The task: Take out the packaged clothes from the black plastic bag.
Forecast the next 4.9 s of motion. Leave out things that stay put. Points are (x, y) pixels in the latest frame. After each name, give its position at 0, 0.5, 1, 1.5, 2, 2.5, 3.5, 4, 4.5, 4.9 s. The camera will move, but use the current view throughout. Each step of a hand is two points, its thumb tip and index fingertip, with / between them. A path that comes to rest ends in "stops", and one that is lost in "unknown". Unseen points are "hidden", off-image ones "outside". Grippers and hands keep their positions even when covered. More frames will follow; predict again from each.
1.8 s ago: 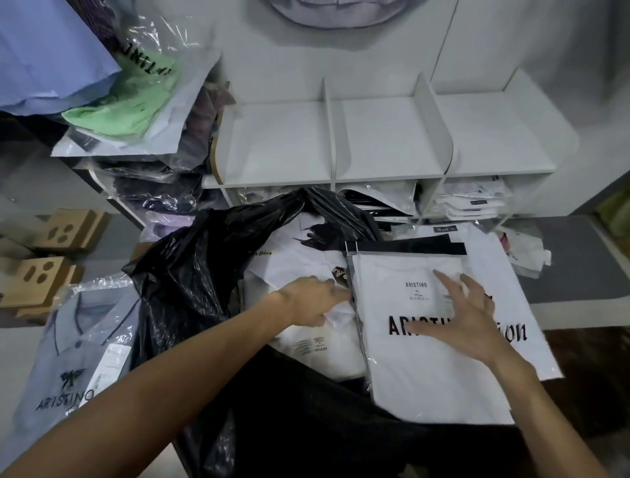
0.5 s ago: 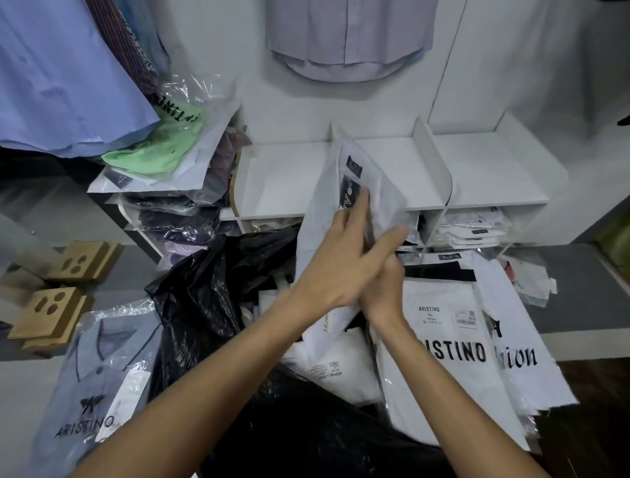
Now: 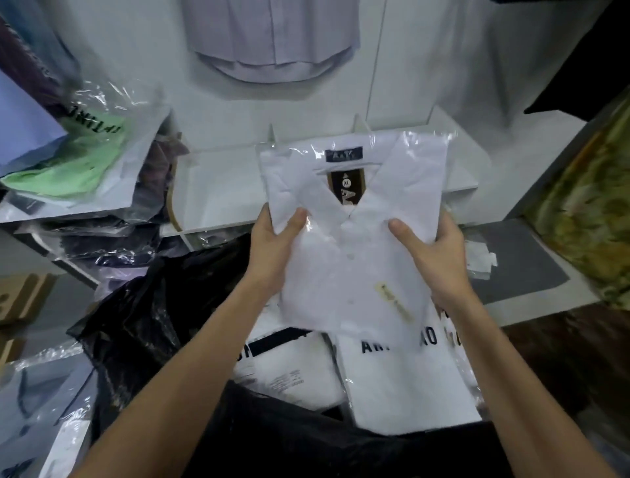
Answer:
packaged white collared shirt: (354, 237) (463, 310) (439, 323) (441, 314) stops
white Aristino undershirt pack: (271, 330) (271, 330) (284, 298) (257, 283) (244, 253) (315, 225) (401, 336) (401, 349) (369, 346) (365, 350)
white Aristino undershirt pack: (290, 375) (290, 375) (290, 375) (290, 375) (290, 375) (290, 375) (290, 375) (290, 375) (290, 375) (267, 349)
left hand: (306, 210)/(299, 201) (392, 285)/(390, 275) (291, 337)/(289, 311) (252, 272)/(263, 266) (232, 190)/(242, 169) (286, 234)/(285, 215) (361, 312)/(360, 310) (374, 328)/(370, 321) (338, 324)/(332, 322) (253, 320)/(223, 311)
right hand: (395, 226)/(409, 207) (465, 284)/(473, 278) (444, 293)/(467, 280) (359, 297)/(358, 273) (297, 246)/(294, 233) (353, 211)/(375, 185) (404, 283)/(428, 265) (398, 299)/(418, 283) (394, 295)/(406, 284) (342, 316)/(340, 299)

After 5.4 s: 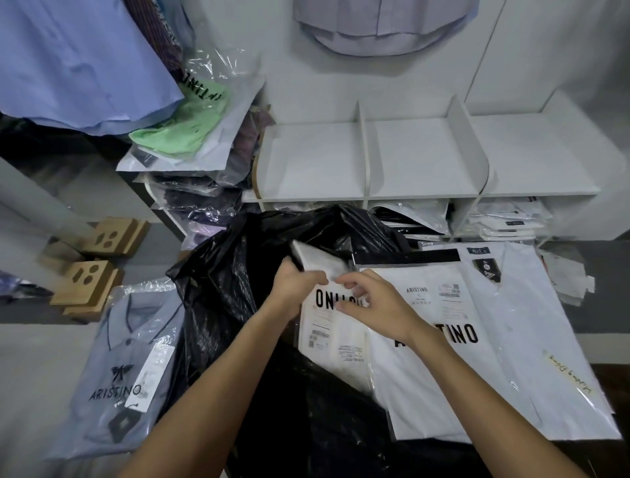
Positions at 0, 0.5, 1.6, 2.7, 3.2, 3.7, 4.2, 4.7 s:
white Aristino undershirt pack: (330, 320) (305, 252) (413, 168) (432, 349) stops
bunch of white Aristino undershirt packs: hidden (329, 353) (329, 353) (331, 336) (329, 332) (326, 325) (280, 268) (370, 185)
left hand: (323, 282)/(311, 266) (316, 229)/(320, 226) (368, 185)/(368, 172) (324, 283)/(295, 270) (325, 296)/(284, 273) (310, 286)/(304, 287) (300, 227)/(285, 215) (297, 243)/(297, 228)
right hand: (337, 304)/(334, 280) (330, 230)/(340, 167) (482, 265)/(481, 239) (356, 316)/(352, 290) (323, 300)/(321, 252) (320, 299)/(309, 275) (307, 231)/(304, 211) (419, 149)/(422, 118)

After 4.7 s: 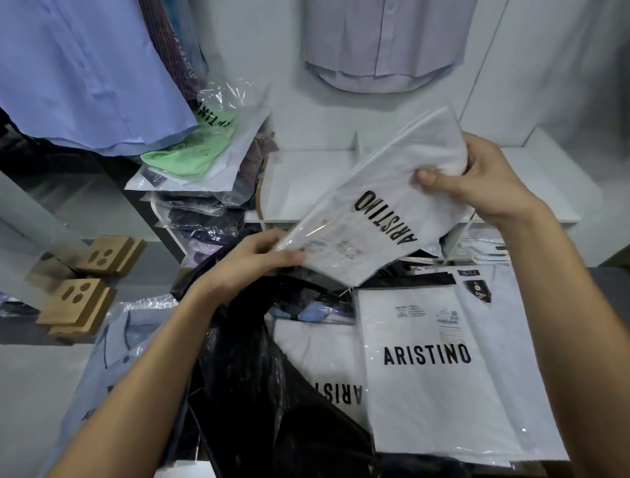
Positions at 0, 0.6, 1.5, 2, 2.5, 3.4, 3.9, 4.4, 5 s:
bunch of white Aristino undershirt packs: (379, 207) (391, 151) (447, 321) (433, 357) (434, 376) stops
white Aristino undershirt pack: (325, 370) (325, 370) (325, 370) (325, 370) (334, 368) (335, 313) (334, 300) (348, 298) (409, 265)
packaged gray striped polo: hidden hidden hidden hidden hidden (396, 264) (403, 267) (408, 244) (413, 142)
left hand: (304, 260)/(304, 246) (315, 209)/(313, 199) (393, 303)/(389, 306) (378, 327)/(358, 353) (349, 360)/(340, 330) (347, 285)/(333, 253) (353, 276)/(328, 230) (323, 172)/(316, 198) (334, 163)/(370, 185)
right hand: (419, 177)/(420, 150) (445, 166)/(446, 158) (452, 284)/(456, 279) (445, 324)/(491, 315) (363, 331)/(382, 294) (365, 330)/(376, 291) (357, 313)/(368, 268) (377, 279)/(382, 253) (466, 240)/(457, 227)

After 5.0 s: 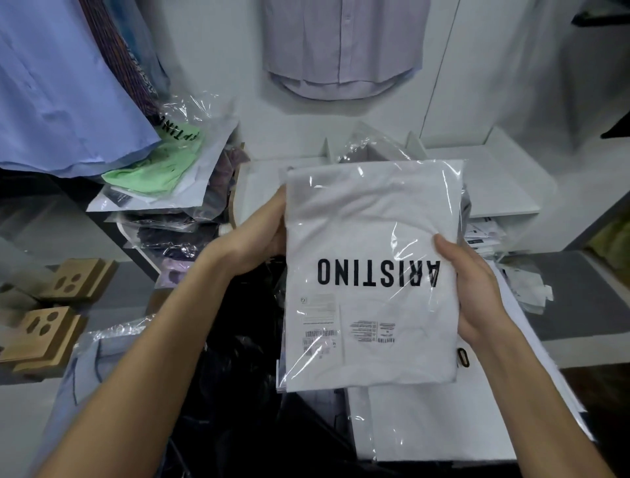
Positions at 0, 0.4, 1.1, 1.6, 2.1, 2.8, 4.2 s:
white Aristino undershirt pack: (372, 276) (381, 311) (428, 363) (424, 362) (409, 366) (411, 292) (428, 361)
packaged gray striped polo: (369, 153) (365, 182) (284, 256) (265, 333) (272, 325) (272, 325) (282, 333)
left hand: (299, 175)/(337, 194) (351, 246)/(354, 251) (250, 224)/(269, 232) (258, 306)/(244, 282) (391, 303)/(387, 282) (404, 272)/(389, 278) (283, 306)/(286, 304)
right hand: (434, 240)/(425, 228) (433, 252)/(432, 237) (456, 311)/(450, 312) (447, 315)/(452, 297) (395, 310)/(401, 297) (439, 285)/(423, 303) (341, 305)/(351, 279)

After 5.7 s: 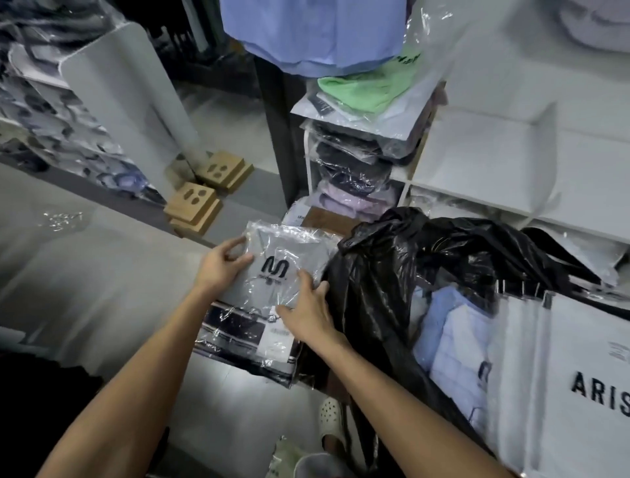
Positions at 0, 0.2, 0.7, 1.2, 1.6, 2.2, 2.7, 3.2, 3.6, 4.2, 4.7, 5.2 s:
packaged blue checked shirt: (458, 350) (458, 350) (458, 350) (463, 360) (459, 359) (494, 352) (587, 279) outside outside (341, 235) (265, 295) (271, 295)
left hand: (256, 256)/(247, 240) (260, 230)/(250, 224) (474, 214)/(480, 193) (482, 333)/(468, 329) (466, 334)/(451, 328) (496, 330)/(489, 321) (573, 275)/(541, 277) (581, 198)/(549, 196) (599, 238)/(604, 227) (316, 188)/(296, 154) (261, 258)/(240, 235) (265, 254)/(253, 264)
right hand: (277, 309)/(295, 273) (266, 308)/(289, 272) (467, 235)/(468, 213) (545, 323)/(546, 302) (553, 321)/(557, 303) (538, 320)/(540, 307) (598, 275)/(573, 259) outside outside (363, 233)/(373, 218) (296, 287)/(313, 283) (311, 292)/(326, 293)

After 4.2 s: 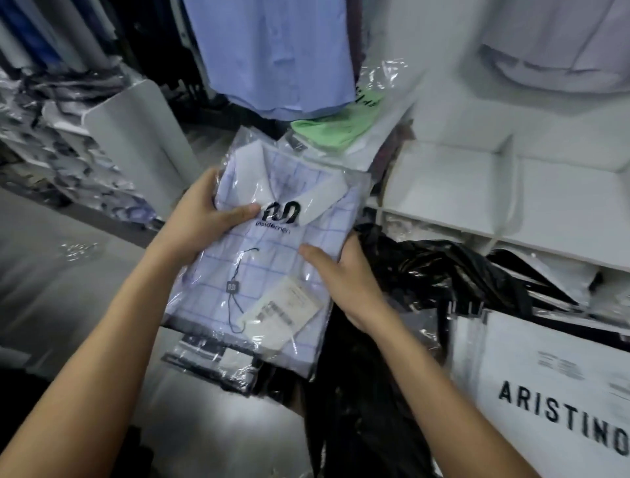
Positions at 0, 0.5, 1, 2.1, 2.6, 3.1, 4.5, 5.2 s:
packaged blue checked shirt: (268, 251) (228, 311) (236, 312) (239, 316) (246, 312) (278, 313) stops
packaged maroon garment: (418, 335) (418, 335) (418, 335) (418, 335) (418, 335) (418, 335) (504, 271) (513, 373)
left hand: (259, 214)/(244, 187) (234, 279)/(217, 260) (238, 276)/(232, 287) (254, 282)/(239, 267) (266, 247)/(237, 234) (447, 296)/(444, 275) (507, 212)/(511, 200) (444, 293)/(423, 252)
right hand: (299, 251)/(313, 239) (259, 305)/(277, 301) (274, 310)/(291, 311) (249, 327)/(260, 272) (378, 257)/(388, 242) (483, 303)/(498, 288) (562, 323)/(522, 303) (587, 359)/(562, 352)

